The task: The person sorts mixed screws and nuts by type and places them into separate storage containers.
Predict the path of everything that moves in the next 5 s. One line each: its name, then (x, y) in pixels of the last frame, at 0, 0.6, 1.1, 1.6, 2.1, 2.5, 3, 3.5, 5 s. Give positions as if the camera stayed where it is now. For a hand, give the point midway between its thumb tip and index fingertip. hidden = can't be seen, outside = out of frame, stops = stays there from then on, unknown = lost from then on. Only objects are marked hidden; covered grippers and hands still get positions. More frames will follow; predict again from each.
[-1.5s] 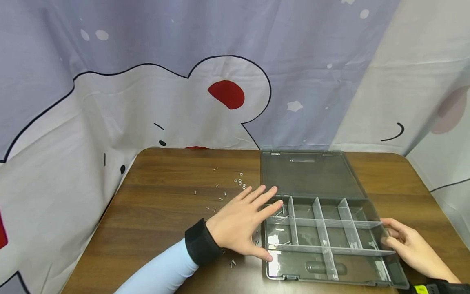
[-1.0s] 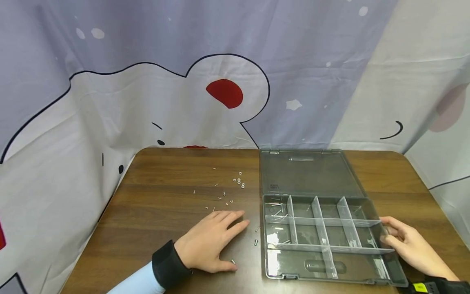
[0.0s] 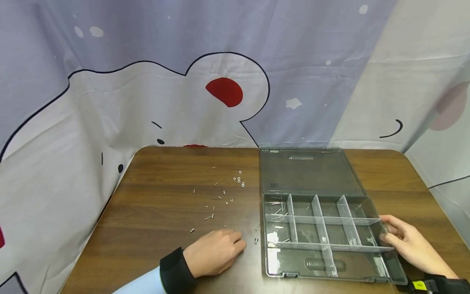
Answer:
left hand: (235, 249) (257, 244) (274, 249) (283, 262) (262, 250) (253, 245) (250, 244) (249, 240) (296, 269)

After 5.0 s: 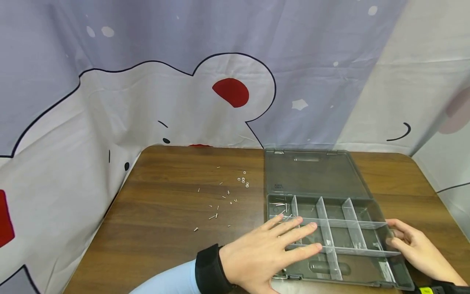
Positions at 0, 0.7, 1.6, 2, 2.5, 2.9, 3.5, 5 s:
short thick silver screw: (228, 192) hidden (228, 192) hidden hidden hidden hidden (280, 266)
left hand: (300, 270) (264, 205) (228, 191) (228, 192) (242, 196) (263, 221) (276, 251) (239, 226)

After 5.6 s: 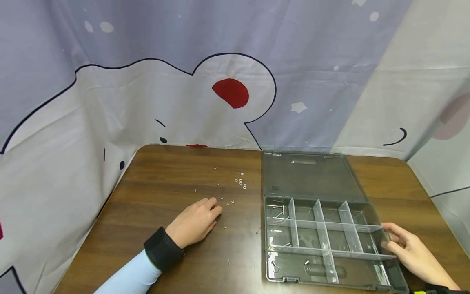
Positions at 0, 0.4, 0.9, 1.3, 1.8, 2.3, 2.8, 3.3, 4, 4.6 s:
left hand: (215, 216) (216, 214) (236, 227) (268, 252) (278, 263) (276, 261) (277, 258) (290, 273) (251, 254) (216, 238)

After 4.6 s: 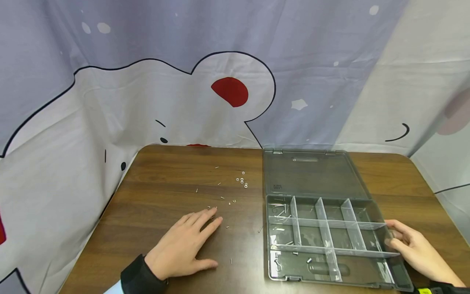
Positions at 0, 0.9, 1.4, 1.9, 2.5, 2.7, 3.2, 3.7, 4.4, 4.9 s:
left hand: (218, 238) (198, 229) (201, 227) (238, 233) (275, 253) (275, 255) (288, 267) (270, 235) (257, 230) (251, 230)

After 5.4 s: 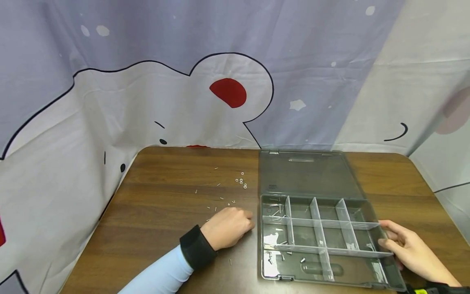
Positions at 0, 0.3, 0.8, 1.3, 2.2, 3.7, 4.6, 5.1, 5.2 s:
gray compartment storage box: (321, 217) (315, 217) (311, 218) stops
left hand: (242, 225) (239, 226) (234, 227) (240, 216) (262, 230) (243, 237) (228, 262) stops
right hand: (371, 229) (366, 229) (361, 230) stops

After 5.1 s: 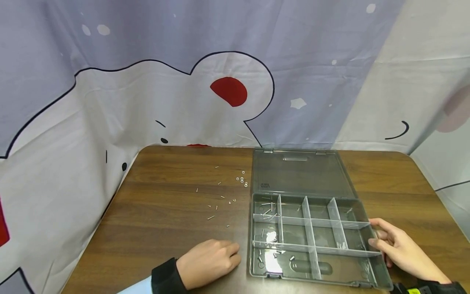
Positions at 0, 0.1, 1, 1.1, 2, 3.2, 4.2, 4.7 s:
left hand: (229, 257) (230, 257) (251, 225) (262, 217) (294, 202) (237, 206) (213, 215) (212, 214)

